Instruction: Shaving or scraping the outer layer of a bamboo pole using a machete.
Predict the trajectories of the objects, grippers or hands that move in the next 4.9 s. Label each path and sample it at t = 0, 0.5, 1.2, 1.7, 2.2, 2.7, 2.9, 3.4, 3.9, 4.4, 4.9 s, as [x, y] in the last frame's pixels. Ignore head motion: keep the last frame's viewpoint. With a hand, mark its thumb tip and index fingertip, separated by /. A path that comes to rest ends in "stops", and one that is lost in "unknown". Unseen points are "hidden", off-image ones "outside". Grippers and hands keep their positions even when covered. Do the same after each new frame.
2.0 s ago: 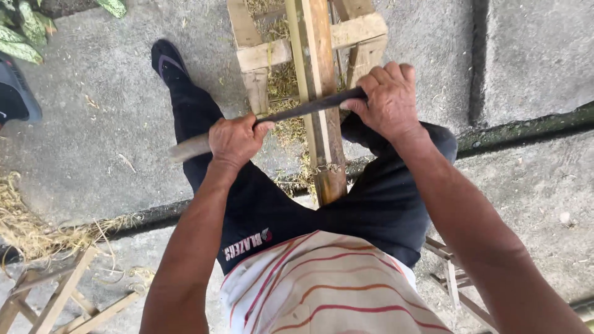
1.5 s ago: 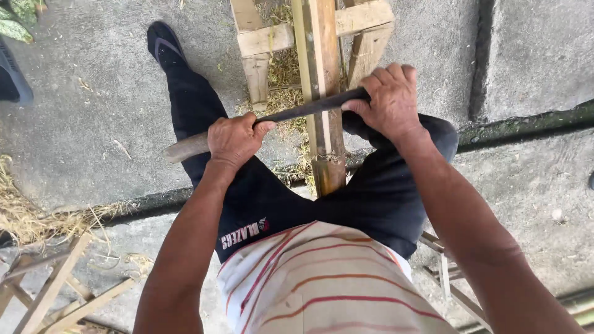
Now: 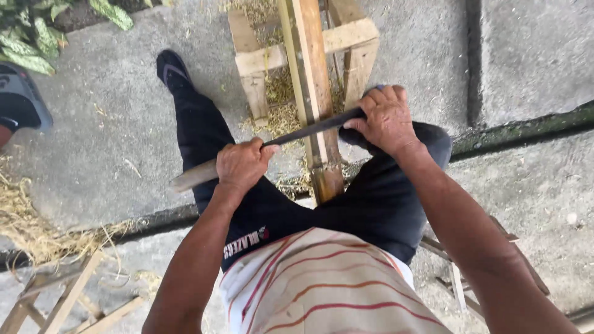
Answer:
machete with wooden handle: [286, 138] [280, 161] [278, 173] [275, 75] outside outside [262, 9] [278, 84] [288, 150] [262, 29] outside
left hand: [278, 154]/[260, 161] [277, 167]/[262, 172] [276, 170]/[261, 175] [266, 81]/[248, 92] outside outside/[238, 4] [262, 10]/[240, 22] [279, 89]/[257, 97] [289, 155]/[270, 163] [258, 36]/[240, 50] outside
right hand: [346, 133]/[358, 112] [348, 157]/[359, 139] [347, 155]/[355, 138] [341, 63]/[356, 47] outside outside outside [342, 68]/[363, 44] [350, 134]/[363, 115] [331, 20]/[353, 1] outside

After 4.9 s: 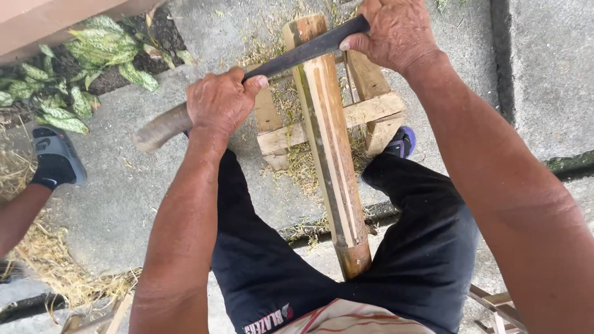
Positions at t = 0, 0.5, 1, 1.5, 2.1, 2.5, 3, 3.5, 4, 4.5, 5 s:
machete with wooden handle: [269, 69] [283, 132] [304, 235] [291, 157] [273, 67] [281, 104] [302, 206] [273, 93] [282, 153] [286, 131] [294, 165]
left hand: [265, 77]/[243, 86] [280, 144]/[259, 151] [303, 237]/[282, 241] [285, 168]/[268, 170] [266, 82]/[243, 86] [278, 117]/[257, 125] [297, 214]/[276, 218] [269, 95]/[247, 110] [278, 152]/[257, 162] [286, 145]/[263, 154] [290, 178]/[274, 175]
right hand: [344, 48]/[368, 25] [351, 112]/[373, 91] [367, 216]/[382, 193] [352, 143]/[373, 123] [345, 51]/[370, 26] [351, 86]/[377, 63] [368, 196]/[379, 172] [344, 68]/[365, 40] [349, 130]/[364, 109] [350, 114]/[371, 94] [356, 146]/[375, 120]

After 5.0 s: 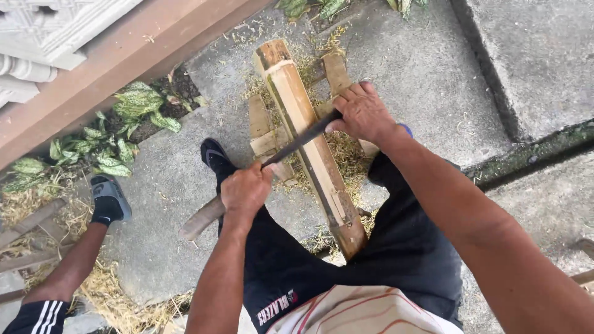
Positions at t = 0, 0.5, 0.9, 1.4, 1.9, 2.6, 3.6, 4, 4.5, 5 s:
machete with wooden handle: [277, 157] [290, 181] [291, 196] [296, 227] [292, 210] [284, 185] [291, 214] [288, 211] [288, 219] [264, 146]
left hand: [272, 167]/[262, 169] [288, 197]/[275, 206] [292, 210]/[280, 219] [292, 224]/[280, 230] [288, 215]/[277, 221] [280, 199]/[269, 206] [291, 222]/[280, 227] [289, 220]/[278, 226] [284, 219]/[272, 224] [262, 161]/[256, 169]
right hand: [329, 133]/[343, 110] [339, 162]/[353, 137] [346, 175]/[357, 154] [349, 186]/[359, 167] [346, 185]/[356, 164] [337, 168]/[351, 149] [347, 187]/[355, 168] [345, 182]/[353, 165] [341, 184]/[347, 169] [334, 196]/[336, 178]

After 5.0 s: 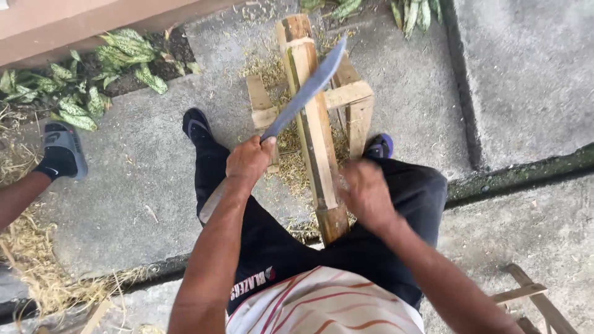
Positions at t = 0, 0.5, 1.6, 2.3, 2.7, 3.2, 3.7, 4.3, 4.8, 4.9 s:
machete with wooden handle: [277, 127] [250, 136] [203, 163] [235, 149] [241, 152] [246, 167] [256, 160] [253, 142] [256, 83] [256, 81]
partly shaved bamboo pole: [314, 130] [314, 130] [319, 145] [291, 131] [287, 140] [301, 155] [288, 159] [283, 135] stops
left hand: [273, 140]/[262, 149] [248, 160]/[241, 165] [213, 180]/[216, 192] [249, 158]/[253, 165] [255, 164]/[255, 169] [258, 171]/[261, 176] [264, 171]/[267, 180] [249, 149]/[255, 164] [256, 83]/[253, 91] [256, 81]/[250, 93]
right hand: [338, 186]/[344, 169] [392, 194]/[399, 177] [324, 217]/[352, 180] [306, 212]/[328, 175] [300, 204]/[324, 170] [308, 202]/[327, 174] [291, 213]/[318, 180] [309, 127]/[303, 97] [316, 45]/[321, 18] [317, 47]/[326, 24]

